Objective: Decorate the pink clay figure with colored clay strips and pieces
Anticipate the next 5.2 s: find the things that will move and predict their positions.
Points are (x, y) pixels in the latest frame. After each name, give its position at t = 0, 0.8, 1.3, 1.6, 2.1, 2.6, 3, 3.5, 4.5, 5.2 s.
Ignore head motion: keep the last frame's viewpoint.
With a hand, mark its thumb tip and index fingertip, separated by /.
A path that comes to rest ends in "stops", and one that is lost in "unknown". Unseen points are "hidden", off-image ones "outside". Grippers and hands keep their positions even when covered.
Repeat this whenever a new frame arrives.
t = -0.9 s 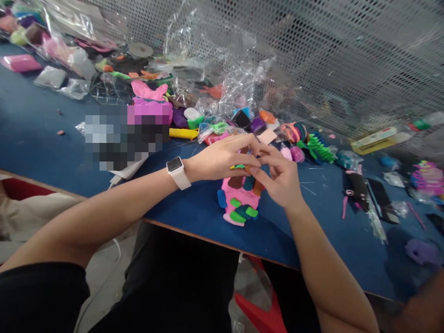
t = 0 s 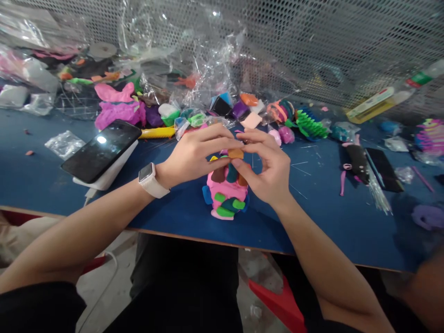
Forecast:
small orange clay strip: (235, 154) (238, 156) (242, 160) (243, 163) (235, 159) (230, 163) (228, 170) (235, 169) (243, 156) (241, 163)
left hand: (236, 158)/(243, 151) (238, 160)/(239, 156) (251, 172)/(243, 163) (250, 175)/(241, 164) (251, 178)/(241, 169) (250, 185)/(234, 173) (250, 188)/(231, 184) (253, 182)/(232, 179) (243, 157)/(239, 158) (243, 162)/(224, 170)
right hand: (231, 159)/(231, 153) (235, 159)/(234, 143) (236, 165)/(233, 152) (239, 166)/(236, 154) (240, 169)/(237, 156) (235, 169)/(228, 161) (232, 173)/(222, 168) (235, 166)/(227, 161) (239, 155)/(240, 152) (231, 165)/(232, 156)

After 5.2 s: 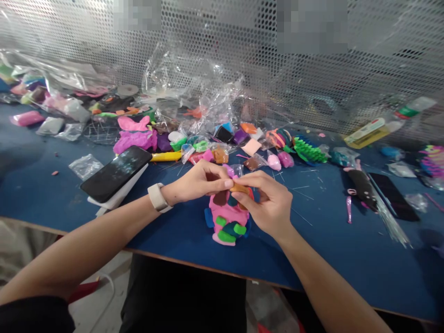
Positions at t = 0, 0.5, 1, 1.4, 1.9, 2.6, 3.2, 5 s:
pink clay figure with colored patches: (228, 214) (228, 214) (228, 214) (228, 214) (228, 211) (233, 209) (236, 204) hidden
small orange clay strip: (239, 189) (240, 188) (245, 185) (244, 170) (243, 171) (250, 170) (256, 167) (257, 168)
left hand: (240, 189)/(224, 195) (242, 197)/(225, 197) (239, 174)/(220, 193) (232, 181)/(227, 183) (228, 177)/(216, 190) (246, 181)/(235, 188) (237, 172)/(235, 186) unknown
right hand: (230, 190)/(231, 183) (229, 192)/(232, 185) (238, 188)/(240, 181) (239, 171)/(240, 168) (239, 168)/(241, 169) (253, 163)/(250, 167) (261, 162)/(260, 163) (243, 175)/(256, 167)

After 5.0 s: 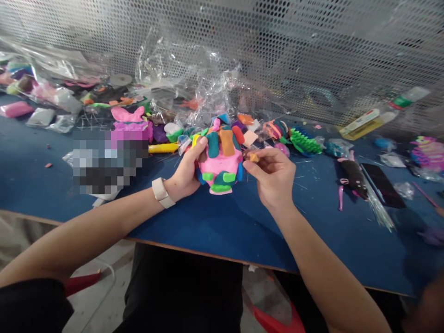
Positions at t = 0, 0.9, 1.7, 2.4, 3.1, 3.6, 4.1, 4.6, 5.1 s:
small orange clay strip: (254, 157) (253, 158) (247, 166) (241, 165) (246, 160) (255, 154) (242, 164) (236, 170) (230, 176)
right hand: (239, 163)/(253, 157) (252, 160)/(253, 150) (239, 166)/(242, 163) (235, 167)/(239, 166) (246, 162)/(247, 154) (255, 156)/(262, 144) (243, 164)/(241, 154) (237, 171)/(227, 158) (233, 173)/(219, 163)

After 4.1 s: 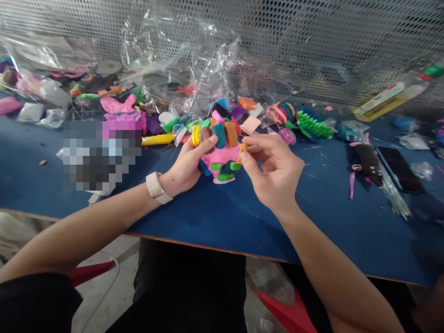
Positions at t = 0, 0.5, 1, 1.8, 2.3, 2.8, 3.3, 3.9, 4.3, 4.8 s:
small orange clay strip: (241, 153) (234, 159) (229, 166) (227, 165) (226, 163) (227, 164) (226, 162) (225, 162) (223, 163) (219, 160)
left hand: (219, 133)/(204, 145) (226, 136)/(209, 149) (219, 132)/(212, 143) (207, 120)/(210, 140) (207, 119)/(212, 139) (211, 127)/(214, 138) (211, 129)/(214, 134) (211, 124)/(212, 134) (207, 123)/(208, 134) (206, 122)/(208, 131)
right hand: (242, 152)/(240, 141) (236, 161)/(223, 146) (232, 163)/(216, 153) (226, 173)/(217, 153) (227, 168)/(218, 154) (227, 168)/(215, 159) (225, 167)/(219, 153) (225, 166)/(220, 156) (223, 165)/(218, 158) (224, 171)/(214, 167)

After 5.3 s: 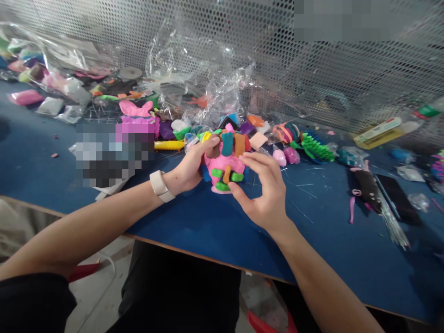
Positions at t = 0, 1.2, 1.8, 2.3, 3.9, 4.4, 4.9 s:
pink clay figure with colored patches: (225, 161) (232, 156) (231, 157) (230, 156) (246, 199) (243, 194) (228, 200)
small orange clay strip: (227, 175) (237, 180) (236, 176) (234, 177) (254, 208) stops
left hand: (223, 133)/(213, 151) (216, 124)/(220, 145) (218, 121)/(222, 142) (224, 131)/(218, 154) (214, 134)/(197, 155) (214, 153)/(215, 141) (207, 151)/(211, 143)
right hand: (232, 181)/(235, 159) (237, 172)/(249, 147) (232, 180)/(248, 146) (229, 182)/(246, 144) (262, 174)/(255, 168) (234, 214)/(224, 172) (224, 217)/(215, 177)

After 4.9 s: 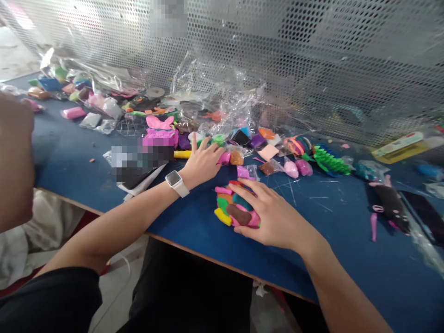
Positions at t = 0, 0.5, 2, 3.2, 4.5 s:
brown clay in clear wrapper: (268, 168) (268, 168) (259, 170) (265, 173) (256, 176)
left hand: (222, 161)/(226, 153) (228, 165)/(235, 157) (253, 172)/(260, 162) (260, 196)/(259, 190) (249, 185)/(239, 195)
right hand: (238, 225)/(230, 184) (255, 189)/(243, 170) (275, 174)/(272, 171) (252, 184)/(265, 196) (255, 186)/(262, 200)

